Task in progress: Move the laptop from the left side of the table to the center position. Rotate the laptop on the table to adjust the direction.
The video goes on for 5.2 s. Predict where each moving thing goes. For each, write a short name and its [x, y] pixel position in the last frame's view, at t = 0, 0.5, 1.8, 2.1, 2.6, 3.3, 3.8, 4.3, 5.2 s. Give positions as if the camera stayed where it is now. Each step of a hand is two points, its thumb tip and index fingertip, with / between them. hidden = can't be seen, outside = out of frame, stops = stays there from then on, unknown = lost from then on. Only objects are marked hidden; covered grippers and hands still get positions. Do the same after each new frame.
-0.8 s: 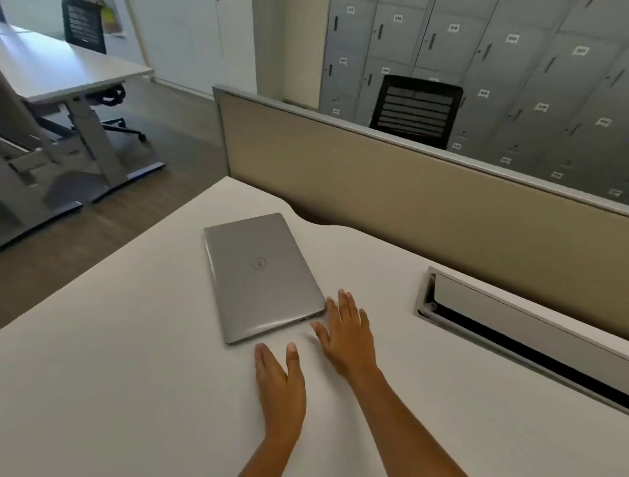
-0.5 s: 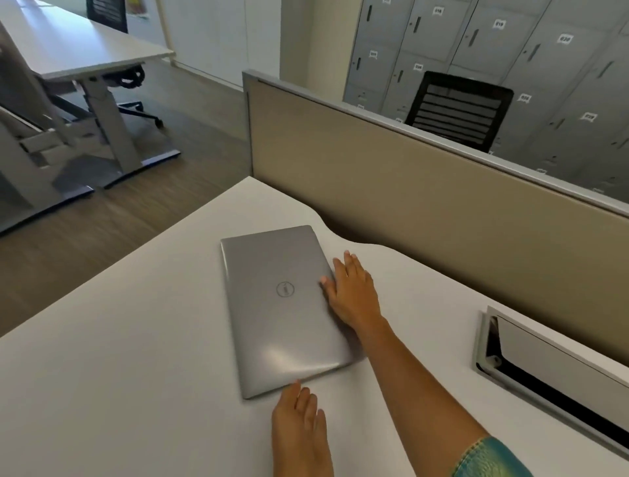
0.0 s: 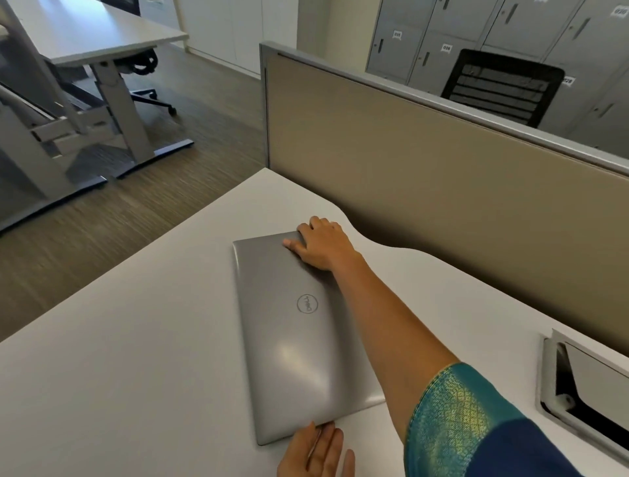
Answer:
silver Dell laptop: [308, 320] hidden outside outside outside outside outside outside outside

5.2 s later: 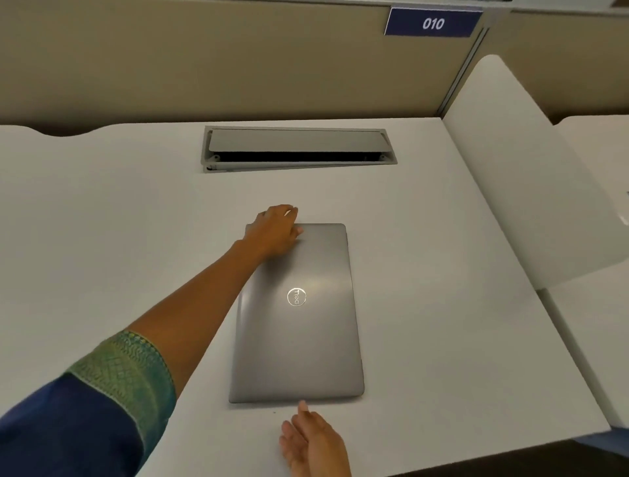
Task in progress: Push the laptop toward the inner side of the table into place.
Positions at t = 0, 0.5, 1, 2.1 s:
silver Dell laptop: [297, 305] [298, 307] [300, 317] [304, 314]
left hand: [299, 228]/[292, 211] [303, 235]/[290, 233] [238, 269]/[233, 279] [222, 321]/[211, 312]
right hand: [291, 409]/[296, 411] [295, 390]/[302, 391] [371, 355]/[371, 336] [379, 305]/[382, 286]

